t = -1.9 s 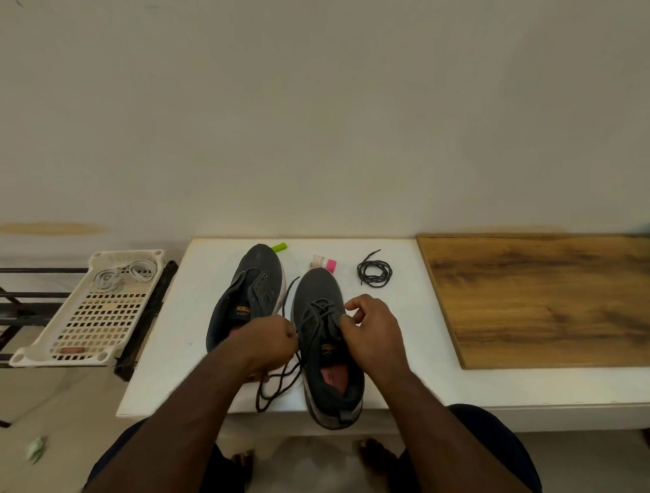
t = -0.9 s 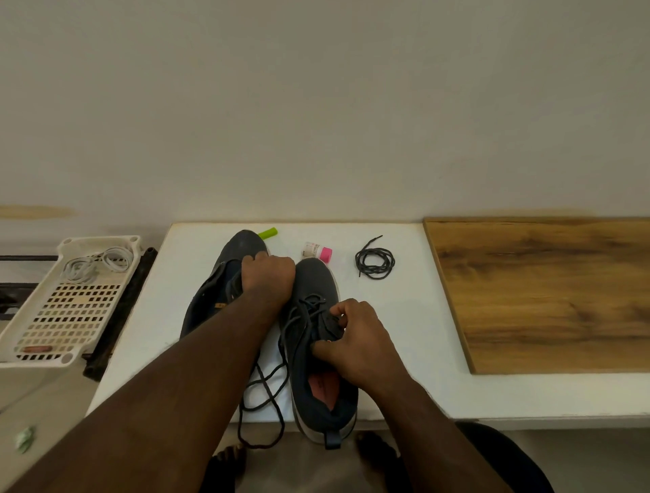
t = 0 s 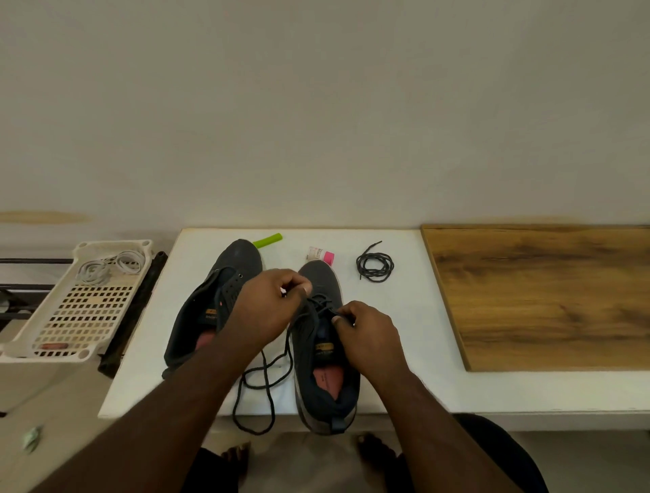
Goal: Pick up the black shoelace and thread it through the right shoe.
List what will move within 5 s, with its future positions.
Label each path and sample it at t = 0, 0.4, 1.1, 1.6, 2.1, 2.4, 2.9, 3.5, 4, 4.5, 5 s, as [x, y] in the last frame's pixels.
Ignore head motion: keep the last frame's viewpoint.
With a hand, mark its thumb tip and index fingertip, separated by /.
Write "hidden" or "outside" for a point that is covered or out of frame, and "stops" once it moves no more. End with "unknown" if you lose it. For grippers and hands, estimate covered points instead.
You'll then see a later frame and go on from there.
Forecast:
black shoelace: [264, 376] [265, 422] [251, 357] [251, 357] [253, 359] [254, 354] [255, 355] [257, 357] [256, 356] [253, 345] [323, 305]
left hand: [304, 283]/[312, 287] [325, 312]/[328, 315] [327, 312]/[328, 316] [326, 312]/[327, 319] [325, 315]/[326, 321] [329, 310]/[332, 318] [329, 308]/[331, 316] [325, 310]/[332, 319] [325, 311]/[327, 310] [340, 318]/[337, 305] [342, 339]/[346, 314]
right hand: [338, 314]/[335, 317] [345, 315]/[341, 315] [344, 315]/[340, 314] [340, 314]/[335, 310] [351, 320]/[342, 314] [351, 318]/[341, 312] [350, 312]/[342, 316] [354, 313]/[340, 316] [345, 312]/[334, 317] stops

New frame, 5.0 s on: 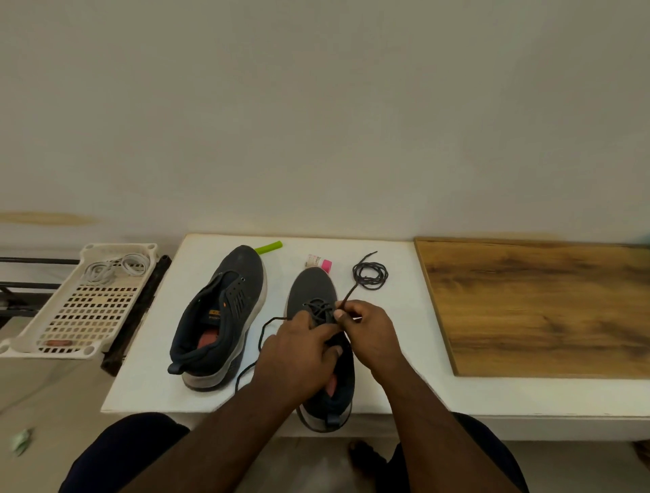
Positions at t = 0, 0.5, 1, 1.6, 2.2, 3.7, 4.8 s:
black shoelace: [321, 308] [319, 308] [335, 310] [341, 305] [338, 308] [354, 309] [319, 306]
left hand: [338, 339]/[342, 317] [327, 348]/[333, 321] [326, 343]/[331, 320] [325, 342]/[332, 321] [325, 341]/[331, 319] [316, 313]/[314, 314] [294, 323]/[300, 323]
right hand: [339, 311]/[335, 308] [341, 305]/[337, 304] [352, 289]/[349, 282] [334, 322]/[326, 312] [349, 293]/[343, 295] [362, 296]/[358, 292] [313, 321]/[312, 329]

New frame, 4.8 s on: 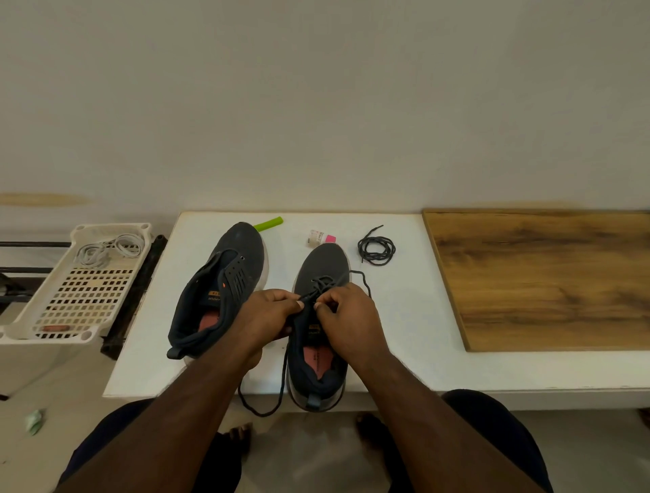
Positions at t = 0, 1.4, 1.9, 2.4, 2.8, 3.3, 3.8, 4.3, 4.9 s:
black shoelace: [324, 285] [324, 284] [323, 291] [295, 297] [317, 293] [316, 293] [281, 306] stops
left hand: [298, 303]/[304, 302] [301, 299]/[310, 300] [304, 297]/[306, 301] [250, 269]/[263, 268] [289, 286]/[297, 293] [292, 301]/[296, 307] [240, 248]/[250, 259] [250, 279]/[253, 296] [284, 350]/[277, 344]
right hand: [318, 301]/[317, 309] [323, 299]/[319, 302] [303, 335]/[300, 311] [294, 344]/[303, 308] stops

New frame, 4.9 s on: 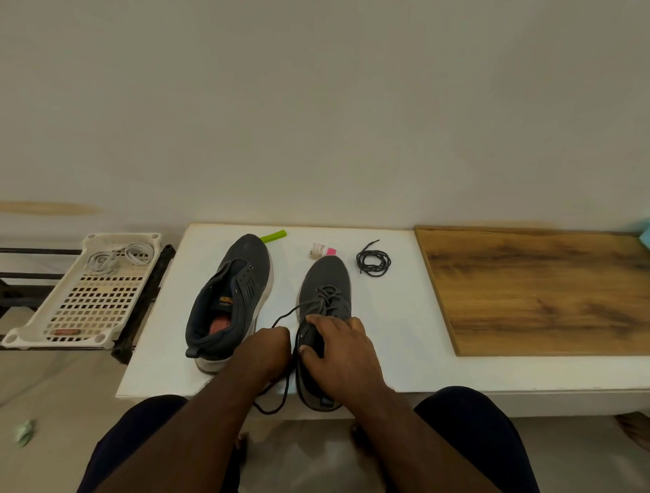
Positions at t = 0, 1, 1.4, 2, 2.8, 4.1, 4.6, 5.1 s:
black shoelace: [289, 312] [283, 378] [273, 372] [325, 297] [334, 294] stops
left hand: [289, 353]/[282, 348] [286, 345]/[279, 354] [282, 310]/[287, 301] [311, 285]/[317, 277] [336, 310]/[334, 314] stops
right hand: [304, 342]/[311, 311] [304, 342]/[310, 310] [305, 343]/[310, 311] [328, 326]/[339, 312] [352, 318]/[346, 317] [356, 309]/[348, 314] [354, 311]/[344, 312] [349, 313]/[340, 310]

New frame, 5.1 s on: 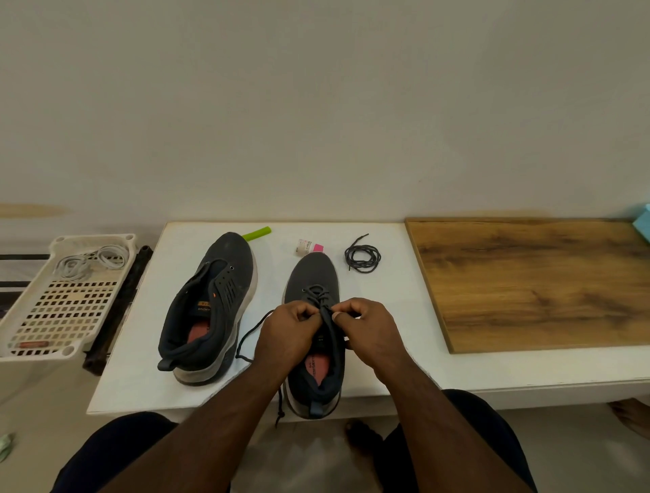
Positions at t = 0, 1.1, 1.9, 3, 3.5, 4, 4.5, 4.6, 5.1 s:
black shoelace: [317, 295] [315, 296] [334, 299] [340, 298] [338, 298] [344, 300] [334, 305] [334, 305] [351, 311]
left hand: [320, 312]/[324, 319] [320, 315]/[326, 321] [319, 327]/[317, 311] [318, 330]/[299, 338] [319, 330]/[296, 337] [319, 327]/[296, 334] [299, 310]/[290, 318] [298, 310]/[289, 318] [304, 294]/[303, 297]
right hand: [336, 314]/[326, 312] [332, 315]/[326, 311] [351, 284]/[347, 280] [331, 303]/[329, 303] [351, 279]/[347, 283] [357, 279]/[360, 278] [357, 295]/[353, 294] [359, 296]/[355, 291] [372, 274]/[361, 269]

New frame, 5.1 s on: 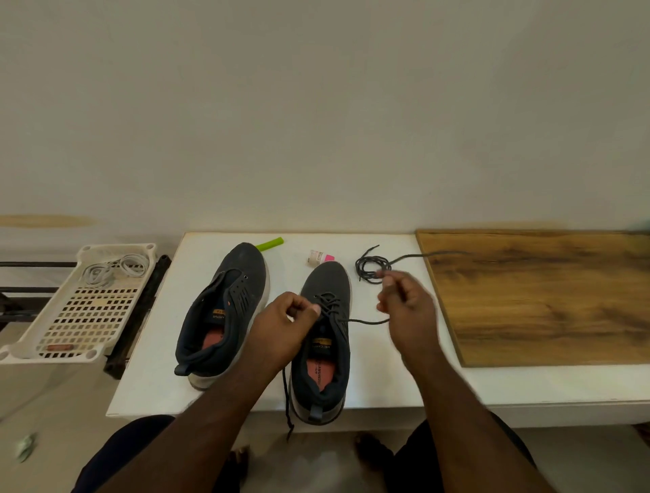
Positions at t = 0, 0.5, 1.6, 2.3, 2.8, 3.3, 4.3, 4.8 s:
black shoelace: [361, 321] [326, 308] [325, 312] [322, 309] [323, 306] [318, 313] [317, 316] [314, 320]
left hand: [315, 303]/[314, 307] [296, 291]/[312, 279] [310, 325]/[308, 329] [305, 325]/[307, 330] [301, 325]/[308, 324] [272, 287]/[280, 290] [279, 306]/[284, 316] [284, 311]/[286, 323]
right hand: [381, 285]/[371, 280] [352, 314]/[348, 311] [336, 323]/[327, 320] [323, 319]/[321, 328] [318, 324]/[316, 327] [289, 364]/[290, 343] stops

